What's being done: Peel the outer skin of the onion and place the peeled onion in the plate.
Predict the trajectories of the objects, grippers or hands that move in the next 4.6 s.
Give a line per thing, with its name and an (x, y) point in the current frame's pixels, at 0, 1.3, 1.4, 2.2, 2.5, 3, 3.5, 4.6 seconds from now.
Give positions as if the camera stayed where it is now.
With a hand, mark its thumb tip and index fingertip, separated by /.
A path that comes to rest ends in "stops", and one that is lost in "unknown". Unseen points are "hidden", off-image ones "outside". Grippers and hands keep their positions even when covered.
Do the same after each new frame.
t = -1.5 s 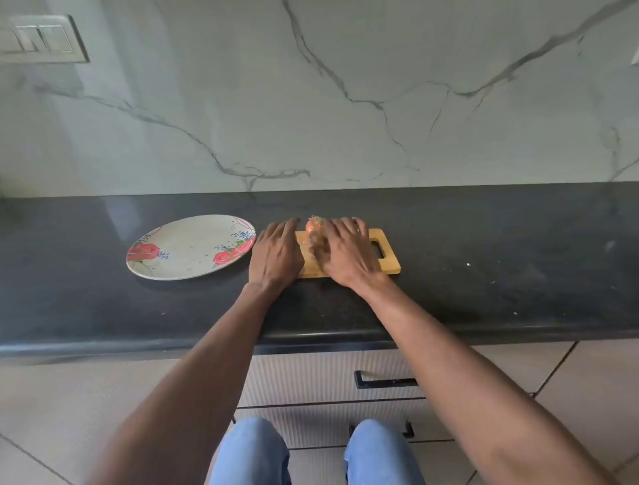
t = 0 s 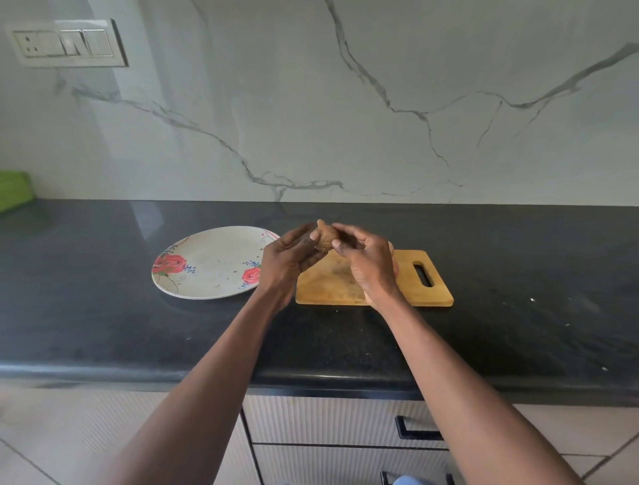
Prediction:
small onion with a long pointed neck: (326, 236) (330, 248) (330, 248) (325, 248) (327, 248) (321, 245) (317, 250) (338, 266)
papery brown onion skin: hidden hidden hidden (337, 240) (338, 242) (345, 242) (339, 287) (344, 331)
left hand: (315, 236)/(318, 229) (329, 250)/(335, 243) (329, 250)/(334, 243) (314, 242)/(323, 243) (320, 247)/(324, 243) (309, 244)/(321, 242) (304, 248)/(315, 247) (326, 262)/(333, 256)
right hand: (333, 245)/(334, 226) (345, 233)/(342, 236) (347, 233)/(343, 236) (344, 236)/(337, 240) (347, 239)/(340, 240) (357, 233)/(352, 235) (345, 264)/(346, 278) (349, 261)/(352, 248)

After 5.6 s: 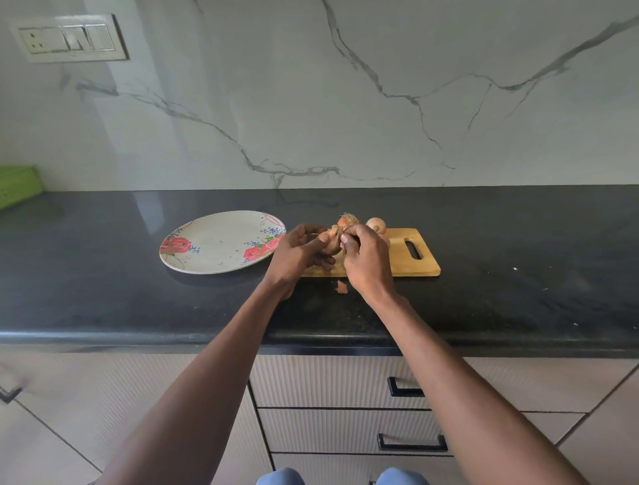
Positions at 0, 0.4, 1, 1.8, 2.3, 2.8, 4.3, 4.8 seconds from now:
small onion with a long pointed neck: (332, 241) (333, 241) (325, 234) (320, 236) (332, 260) (333, 258) (327, 255) (325, 253)
left hand: (327, 239)/(326, 235) (329, 239)/(327, 233) (327, 234)/(324, 229) (315, 230)/(318, 232) (326, 257)/(335, 253) (333, 263)/(332, 256) (324, 252)/(321, 250) (323, 256)/(320, 247)
right hand: (345, 235)/(344, 234) (348, 234)/(346, 233) (353, 230)/(350, 228) (350, 251)/(348, 263) (337, 251)/(336, 246) (340, 250)/(338, 253) (337, 257)/(337, 252) (341, 249)/(341, 245)

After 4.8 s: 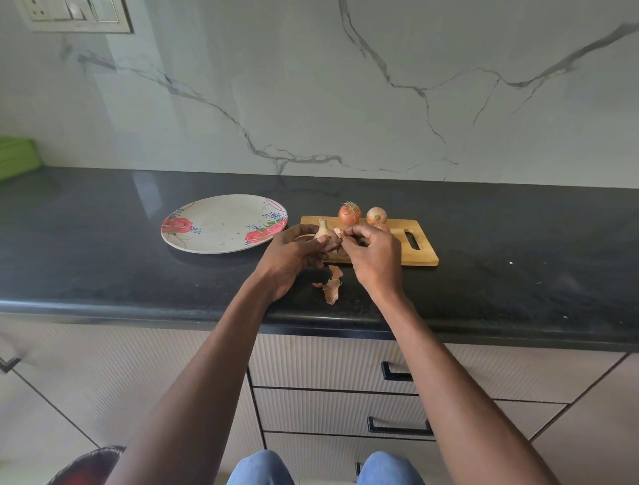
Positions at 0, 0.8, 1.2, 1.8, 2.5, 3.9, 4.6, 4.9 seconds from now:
small onion with a long pointed neck: (326, 238) (323, 233) (317, 230) (322, 235) (317, 230) (347, 232) (340, 231) (338, 231)
left hand: (324, 241)/(322, 233) (314, 234)/(321, 229) (308, 231)/(314, 232) (316, 231)/(318, 231) (311, 234)/(313, 227) (318, 242)/(320, 232) (323, 235)/(326, 230) (320, 235)/(325, 232)
right hand: (342, 234)/(342, 231) (346, 237)/(346, 233) (347, 239)/(343, 242) (334, 241)/(334, 239) (335, 246)/(337, 229) (338, 229)/(341, 220) (339, 226)/(337, 223) (336, 231)/(336, 224)

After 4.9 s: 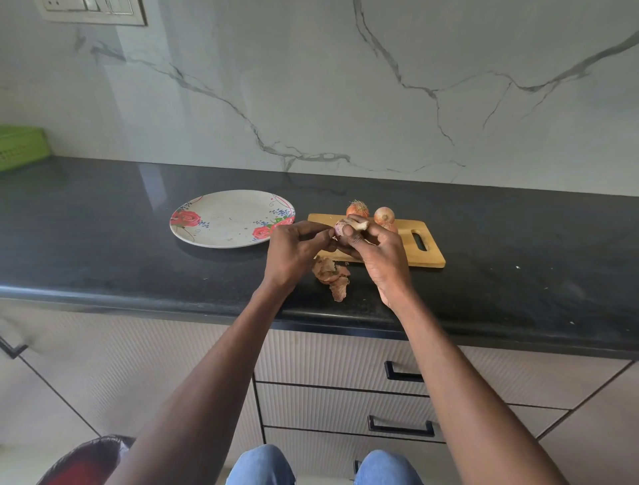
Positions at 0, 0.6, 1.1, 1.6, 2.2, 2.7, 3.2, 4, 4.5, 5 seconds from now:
small onion with a long pointed neck: (346, 230) (348, 231) (347, 235) (345, 229) (348, 231) (337, 233) stops
left hand: (329, 233)/(334, 230) (331, 235)/(335, 230) (317, 225)/(320, 233) (349, 251)/(339, 221) (330, 238)/(334, 211) (341, 243)/(338, 224) (344, 251)/(346, 227) (343, 252)/(339, 230) (339, 238)/(336, 223) (330, 240)/(339, 228)
right hand: (345, 230)/(344, 223) (342, 226)/(347, 223) (343, 233)/(351, 220) (352, 231)/(355, 223) (350, 227)/(355, 216) (350, 231)/(347, 230) (352, 228)/(352, 221) (350, 232)/(349, 237) (349, 231)/(345, 233) (343, 229)/(343, 225)

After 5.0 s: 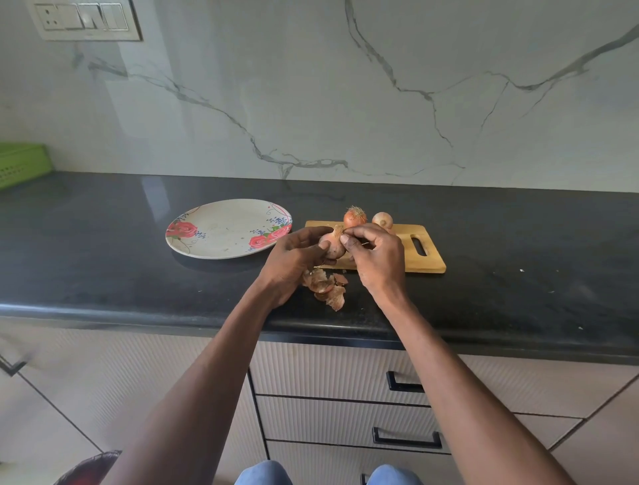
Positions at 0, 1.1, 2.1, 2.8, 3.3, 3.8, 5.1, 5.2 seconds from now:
small onion with a long pointed neck: (332, 244) (330, 244) (327, 243) (330, 242) (321, 238) (319, 234) (327, 241) (327, 240)
left hand: (326, 248)/(335, 236) (327, 246)/(330, 237) (316, 236)/(328, 236) (325, 236)/(325, 236) (319, 234)/(325, 228) (314, 232)/(321, 232) (323, 238)/(325, 231) (322, 237)/(324, 233)
right hand: (338, 236)/(339, 232) (347, 235)/(342, 236) (350, 238)/(344, 235) (346, 238)/(341, 237) (351, 236)/(343, 232) (366, 241)/(364, 254) (334, 249)/(338, 247) (335, 248)/(338, 247)

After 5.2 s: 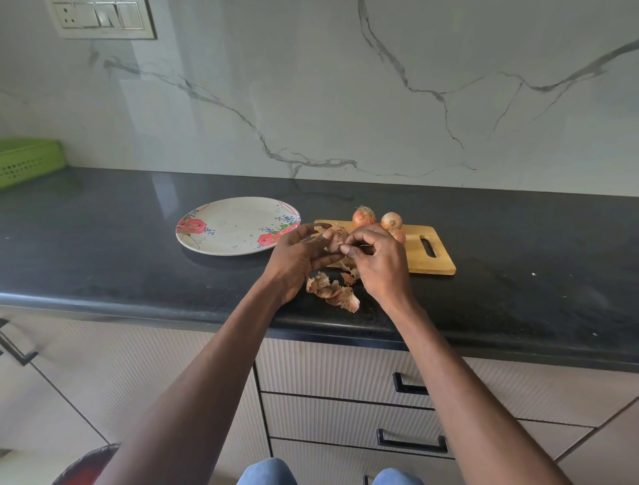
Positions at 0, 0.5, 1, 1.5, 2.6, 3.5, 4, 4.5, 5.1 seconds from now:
right hand: (344, 247)/(346, 246) (347, 243)/(346, 228) (354, 239)/(353, 239) (345, 243)/(346, 228) (341, 247)/(343, 227) (345, 244)/(344, 238) (349, 244)/(348, 245) (352, 243)/(350, 245) (343, 243)/(342, 231)

